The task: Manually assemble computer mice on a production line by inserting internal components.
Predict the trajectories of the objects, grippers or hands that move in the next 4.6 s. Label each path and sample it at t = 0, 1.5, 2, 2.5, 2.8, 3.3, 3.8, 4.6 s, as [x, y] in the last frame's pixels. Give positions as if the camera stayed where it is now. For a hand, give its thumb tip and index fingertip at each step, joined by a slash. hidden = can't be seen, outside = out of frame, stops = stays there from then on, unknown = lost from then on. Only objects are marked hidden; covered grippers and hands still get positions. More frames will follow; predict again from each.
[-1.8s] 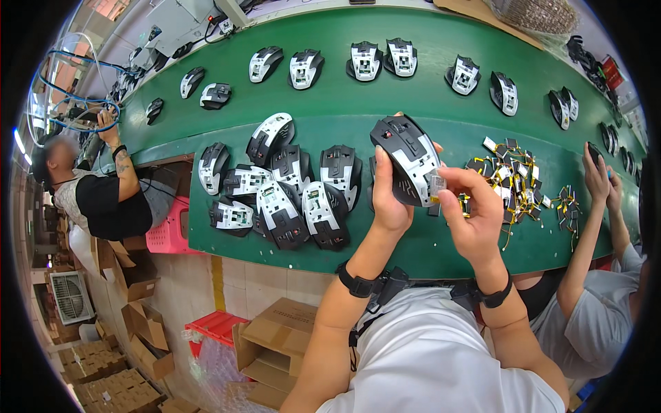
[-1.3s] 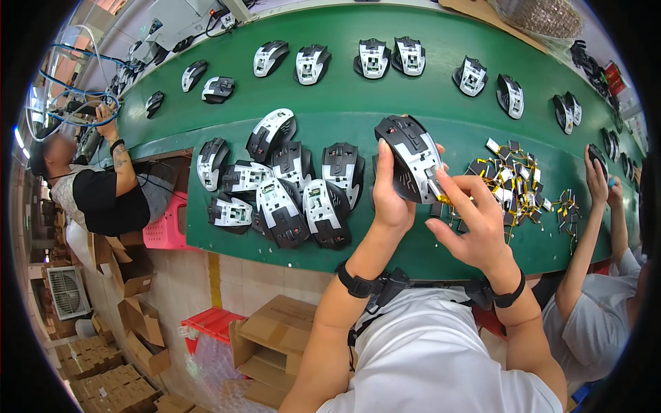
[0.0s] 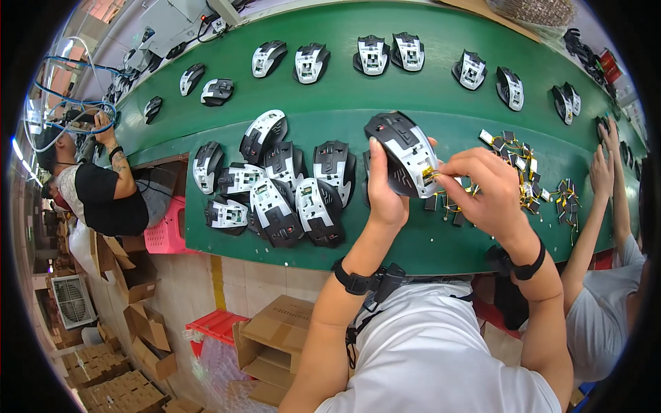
black and silver mouse: [403, 154] [393, 152] [532, 57] [477, 54] [473, 80] stops
black and silver mouse: [470, 70] [470, 70] [470, 70] [470, 70] [496, 71] [443, 97] [366, 164] [410, 171]
small battery with yellow tape and wires: [429, 173] [411, 168] hidden hidden hidden hidden hidden hidden
left hand: [366, 141]/[411, 125] [350, 140]/[399, 123] [417, 159]/[421, 120] [427, 152]/[436, 140] [441, 160]/[447, 149] [408, 144]/[412, 122] [331, 133]/[384, 104] [405, 151]/[430, 118]
right hand: [442, 180]/[447, 169] [435, 208]/[433, 172] [463, 64]/[464, 48] [446, 61]/[472, 58] [475, 62]/[488, 58] [477, 101]/[466, 67] [467, 204]/[460, 194] [474, 195]/[474, 191]

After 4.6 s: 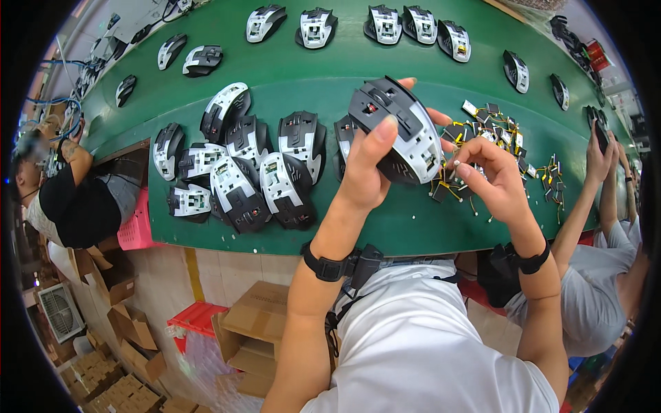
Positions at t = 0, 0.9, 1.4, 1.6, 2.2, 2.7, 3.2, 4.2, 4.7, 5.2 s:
black and silver mouse: [398, 130] [407, 142] [409, 141] [409, 140] [403, 139] [393, 134] [386, 133] [384, 131] [390, 122] [366, 113]
small battery with yellow tape and wires: [461, 182] hidden hidden hidden hidden [430, 189] [460, 184] [431, 200] [446, 128] [416, 144]
left hand: [385, 115]/[411, 82] [369, 106]/[415, 83] [380, 103]/[418, 93] [377, 103]/[418, 94] [373, 102]/[416, 97] [360, 100]/[401, 90] [337, 110]/[385, 78] [356, 132]/[377, 66] [355, 100]/[381, 71] [323, 102]/[347, 70]
right hand: [461, 168]/[461, 164] [444, 182]/[449, 179] [448, 173]/[448, 172] [451, 174]/[449, 173] [439, 179]/[439, 169] [434, 180]/[431, 170] [431, 183]/[433, 152] [432, 191]/[415, 168] [450, 129]/[443, 114] [409, 148]/[416, 130]

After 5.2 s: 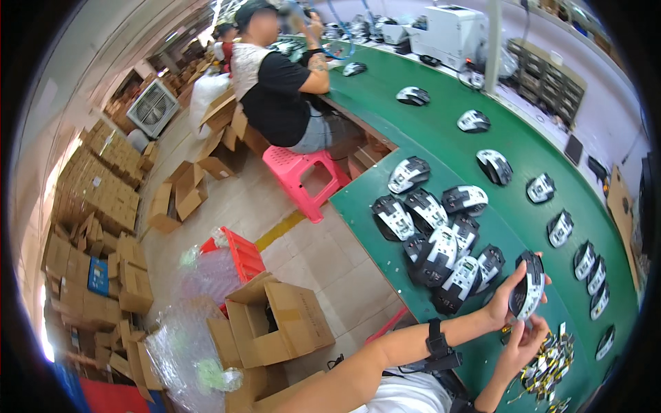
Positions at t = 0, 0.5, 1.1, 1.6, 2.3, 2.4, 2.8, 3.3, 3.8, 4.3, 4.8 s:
black and silver mouse: [528, 285] [527, 292] [543, 292] [538, 290] [541, 296] [542, 296] [541, 289] [537, 288] [550, 306] [611, 339] [609, 346]
black and silver mouse: [596, 276] [596, 276] [596, 276] [596, 276] [596, 276] [596, 276] [596, 276] [596, 276] [596, 276] [596, 276] [625, 309]
small battery with yellow tape and wires: [528, 323] [507, 327] [555, 325] [525, 317] [528, 316] [528, 317] [530, 311] [527, 307] hidden hidden hidden
left hand: [521, 261]/[540, 253] [534, 271]/[541, 248] [524, 261]/[547, 265] [520, 261]/[545, 269] [527, 264]/[548, 279] [526, 263]/[549, 279] [519, 280]/[536, 250] [512, 257]/[539, 257] [536, 290]/[551, 269] [543, 323]/[555, 299] [538, 310]/[548, 297]
right hand: [523, 322]/[534, 316] [501, 326]/[508, 324] [549, 324]/[559, 313] [518, 326]/[537, 307] [529, 317]/[538, 319] [525, 325]/[536, 322] [526, 318]/[530, 317] [519, 336]/[529, 321] [517, 333]/[553, 303] unknown

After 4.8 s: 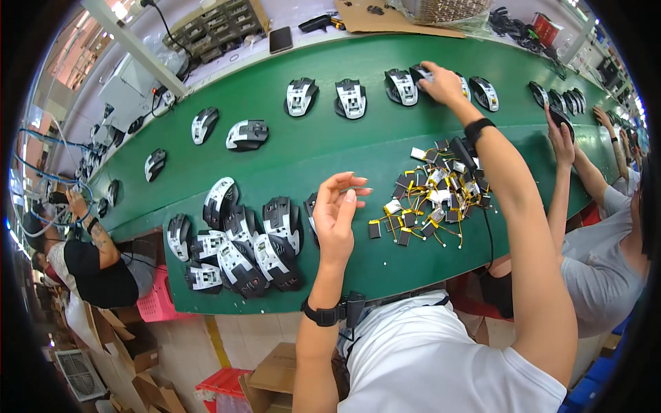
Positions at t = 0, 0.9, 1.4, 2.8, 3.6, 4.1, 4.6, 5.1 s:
black and silver mouse: [422, 77] [351, 203] [353, 202] [346, 206] [356, 206] [342, 202] stops
small battery with yellow tape and wires: hidden hidden [418, 193] [377, 213] [389, 223] [396, 228] [361, 218] [362, 220]
left hand: [352, 194]/[350, 172] [324, 192]/[352, 173] [326, 189]/[358, 173] [316, 187]/[340, 169] [326, 229]/[325, 165] [297, 202]/[320, 163] [299, 194]/[327, 165] [302, 192]/[333, 166]
right hand: [421, 81]/[423, 65] [429, 170]/[432, 168] [415, 187]/[410, 174] [384, 228]/[374, 228] [378, 230]/[364, 229] [400, 228]/[393, 207] [364, 223]/[365, 198] [369, 231]/[362, 218]

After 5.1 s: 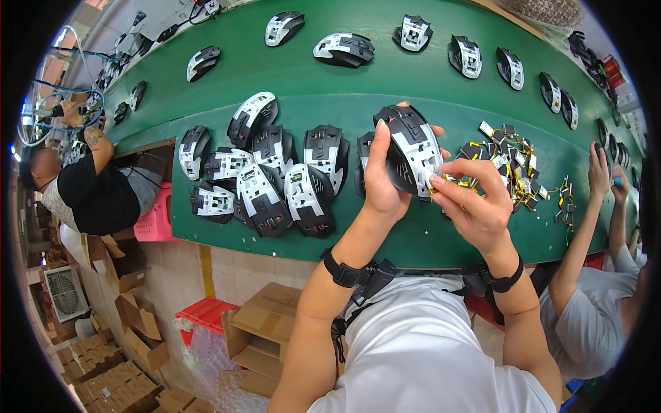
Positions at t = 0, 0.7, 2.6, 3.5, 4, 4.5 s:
black and silver mouse: [410, 151] [430, 160] [396, 147] [403, 151] [400, 147] [405, 144]
small battery with yellow tape and wires: [435, 179] [452, 187] [427, 167] [431, 173] [421, 172] [424, 173]
left hand: [373, 124]/[414, 107] [405, 131]/[427, 114] [355, 129]/[389, 106] [365, 128]/[398, 109] [359, 123]/[396, 106] [357, 126]/[393, 98]
right hand: [436, 194]/[439, 177] [457, 198]/[465, 189] [434, 207]/[429, 178] [443, 201]/[434, 183] [442, 203]/[429, 182] [446, 194]/[450, 147]

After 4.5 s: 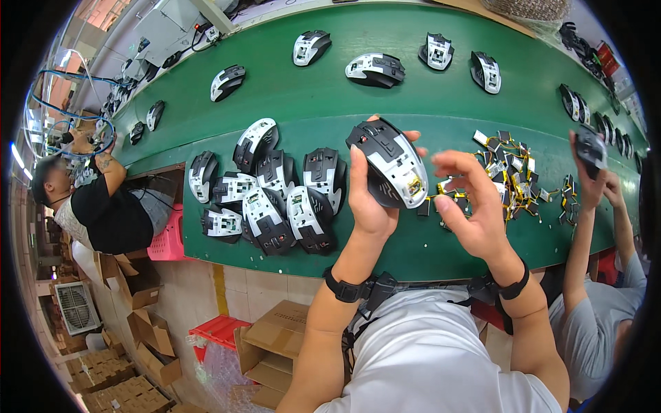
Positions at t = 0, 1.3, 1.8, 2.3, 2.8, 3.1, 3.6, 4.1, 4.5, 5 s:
black and silver mouse: [388, 162] [504, 98] stops
black and silver mouse: [485, 72] [405, 166] [394, 167] [397, 170] [406, 175] [412, 177] [403, 175] [398, 174] [391, 178] [403, 185]
small battery with yellow tape and wires: hidden hidden [450, 220] [447, 221] [442, 221] [441, 222] [442, 222] [428, 228] [417, 233] [418, 238]
left hand: [345, 148]/[380, 117] [386, 151]/[409, 129] [372, 145]/[409, 128] [375, 151]/[413, 129] [368, 142]/[405, 123] [372, 142]/[418, 131] [362, 143]/[408, 128] [362, 147]/[405, 133] [365, 178]/[397, 117] [390, 204]/[413, 123]
right hand: [435, 205]/[436, 160] [421, 189]/[411, 146] [454, 180]/[458, 176] [455, 184]/[457, 180] [444, 199]/[445, 195] [447, 206]/[443, 200] [442, 209]/[435, 200] [440, 211]/[429, 201] [425, 206]/[412, 208] [427, 214]/[414, 214]

